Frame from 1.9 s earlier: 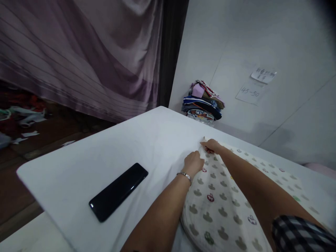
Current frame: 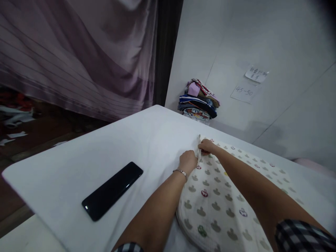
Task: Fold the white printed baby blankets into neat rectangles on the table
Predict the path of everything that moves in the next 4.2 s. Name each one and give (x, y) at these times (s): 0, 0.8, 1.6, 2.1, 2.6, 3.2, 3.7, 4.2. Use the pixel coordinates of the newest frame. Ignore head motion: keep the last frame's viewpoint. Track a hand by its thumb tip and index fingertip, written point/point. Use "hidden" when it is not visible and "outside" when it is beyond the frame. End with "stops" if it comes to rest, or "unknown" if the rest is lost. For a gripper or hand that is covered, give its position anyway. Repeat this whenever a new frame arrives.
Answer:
white mushroom-print baby blanket: (237, 196) (238, 195) (235, 191) (236, 191) (235, 191) (236, 190) (228, 192) (236, 195)

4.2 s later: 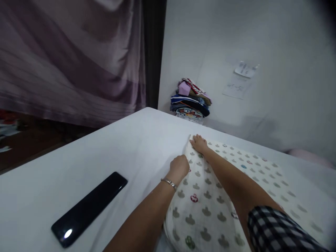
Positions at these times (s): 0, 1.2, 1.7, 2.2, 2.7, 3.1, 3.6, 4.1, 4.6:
white mushroom-print baby blanket: (230, 196) (255, 199) (248, 193) (244, 190) (245, 191) (241, 189) (242, 191) (249, 194) (251, 199)
left hand: (186, 164)/(184, 162) (178, 189)/(168, 177) (177, 190)/(167, 181) (176, 189)/(166, 181) (175, 190)/(167, 183) (172, 187)/(165, 183) (172, 187)/(165, 183) (176, 191)/(167, 183) (177, 195)/(169, 186)
right hand: (191, 141)/(192, 138) outside (322, 222)/(313, 217) (302, 204)/(304, 210) (313, 211)/(312, 213) (295, 188)/(296, 196) (299, 192)/(301, 198) (335, 249)/(335, 249) outside

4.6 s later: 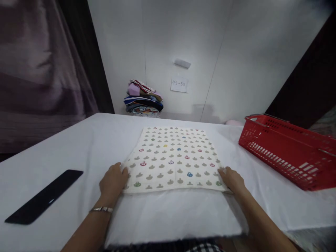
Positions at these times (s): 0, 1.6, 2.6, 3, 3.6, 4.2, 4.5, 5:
white mushroom-print baby blanket: (176, 153) (175, 156) (176, 163) (177, 156) stops
right hand: (220, 170)/(225, 173) (212, 142)/(210, 144) (206, 134)/(208, 137) (201, 138)/(202, 135) (185, 165)/(183, 159) (174, 183)/(169, 173) stops

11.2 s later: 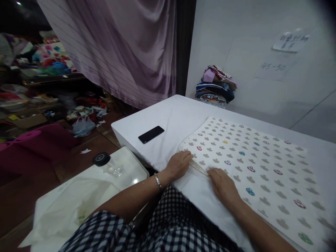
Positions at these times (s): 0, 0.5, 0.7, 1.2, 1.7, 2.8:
white mushroom-print baby blanket: (238, 155) (238, 156) (240, 154) (246, 155) stops
left hand: (188, 162)/(193, 159) (178, 156)/(181, 157) (181, 158)/(186, 156) (217, 182)/(221, 179) (222, 176)/(222, 176) (219, 177)/(221, 179)
right hand: (213, 177)/(206, 173) (211, 180)/(205, 174) (233, 192)/(224, 182) outside/(311, 238) outside/(321, 237) (257, 183)/(253, 169)

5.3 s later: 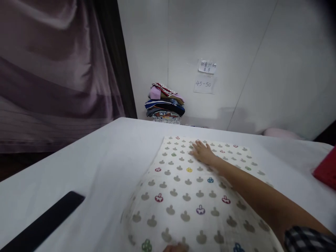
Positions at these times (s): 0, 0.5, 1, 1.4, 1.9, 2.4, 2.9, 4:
white mushroom-print baby blanket: hidden hidden hidden (215, 193) (224, 200) (221, 200) (222, 201) (221, 209)
right hand: (191, 151)/(193, 145) (214, 150)/(214, 145) (241, 170)/(240, 163) outside outside outside outside outside

